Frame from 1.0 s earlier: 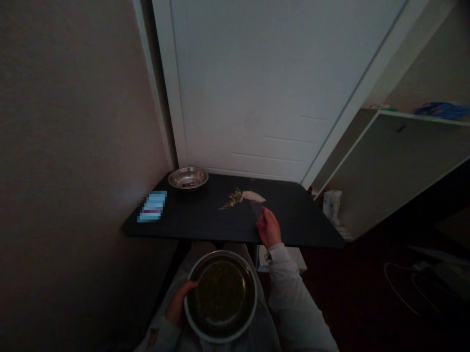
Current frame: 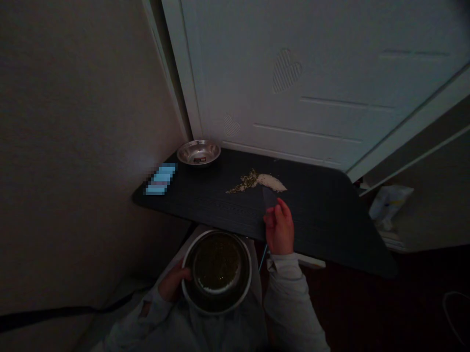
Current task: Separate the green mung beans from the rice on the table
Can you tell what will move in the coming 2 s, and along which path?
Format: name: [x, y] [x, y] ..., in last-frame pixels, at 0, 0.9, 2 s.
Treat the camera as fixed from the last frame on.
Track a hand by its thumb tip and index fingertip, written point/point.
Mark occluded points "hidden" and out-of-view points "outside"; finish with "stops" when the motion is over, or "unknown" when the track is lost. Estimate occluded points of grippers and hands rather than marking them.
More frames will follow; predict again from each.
steel bowl of mung beans: [217, 272] [215, 266] [217, 260]
clear plastic scraper: [269, 198] [272, 202] [260, 205]
left hand: [193, 278]/[201, 263] [193, 267]/[202, 246] [199, 256]/[206, 246]
right hand: [278, 205]/[278, 201] [277, 209]/[281, 205] [268, 204]/[272, 200]

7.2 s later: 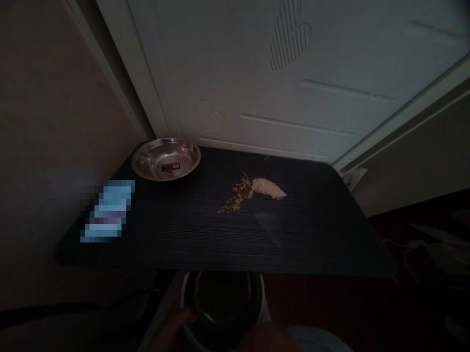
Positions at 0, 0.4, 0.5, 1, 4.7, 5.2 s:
steel bowl of mung beans: hidden [225, 305] [225, 306] [226, 305] [249, 306] [232, 311]

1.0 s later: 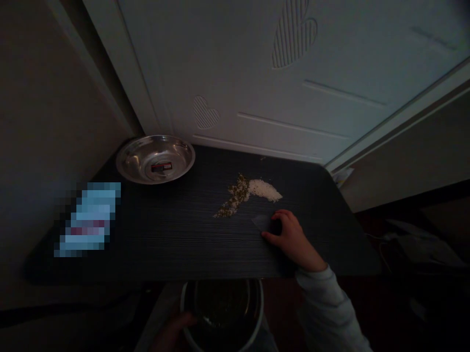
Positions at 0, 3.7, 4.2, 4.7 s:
steel bowl of mung beans: [222, 312] [246, 312] [229, 318] [223, 316]
clear plastic scraper: [264, 224] hidden hidden [250, 223]
left hand: [197, 315]/[200, 303] [221, 322]/[224, 321] [204, 325]/[205, 323] [198, 318]/[204, 305]
right hand: [265, 232]/[270, 221] [286, 257]/[278, 241] [275, 226]/[274, 213] [259, 231]/[257, 220]

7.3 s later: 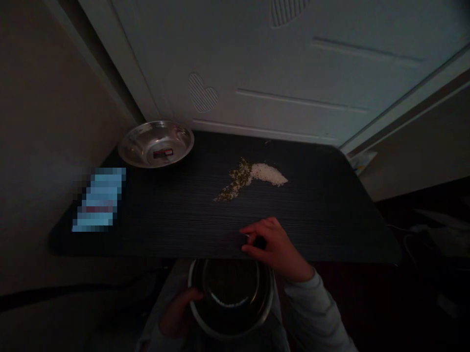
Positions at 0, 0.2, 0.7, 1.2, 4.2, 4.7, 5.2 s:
clear plastic scraper: [234, 238] [235, 237] [235, 235] hidden [238, 199] [238, 199] [235, 205]
small clump of mung beans and rice: [225, 194] [225, 194] [225, 194] [225, 194] [223, 202] stops
right hand: [243, 248]/[240, 234] [244, 247]/[240, 234] [244, 243]/[240, 230] [254, 234]/[250, 227] [250, 197]/[249, 196] [250, 199]/[249, 196] [247, 204]/[245, 203]

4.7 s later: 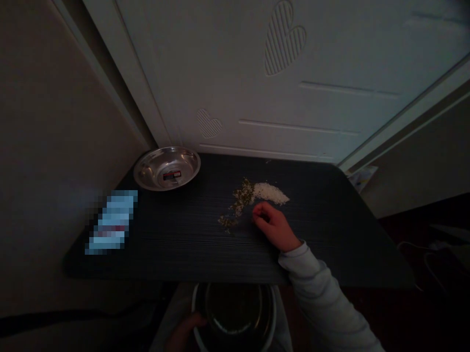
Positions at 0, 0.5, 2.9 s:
steel bowl of mung beans: hidden [235, 317] [221, 317]
clear plastic scraper: [243, 219] [240, 225] [240, 252]
right hand: [255, 218]/[254, 216] [252, 224]/[249, 222] [251, 256]/[248, 244]

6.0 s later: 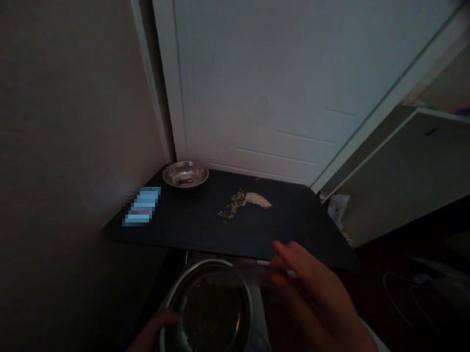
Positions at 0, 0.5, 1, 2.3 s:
steel bowl of mung beans: [207, 309] [211, 304] [215, 300] [215, 300]
clear plastic scraper: [246, 276] [239, 197] [232, 208] [230, 212]
right hand: [270, 281]/[261, 266] [249, 200]/[246, 197] [240, 209]/[236, 207] [237, 214]/[233, 211]

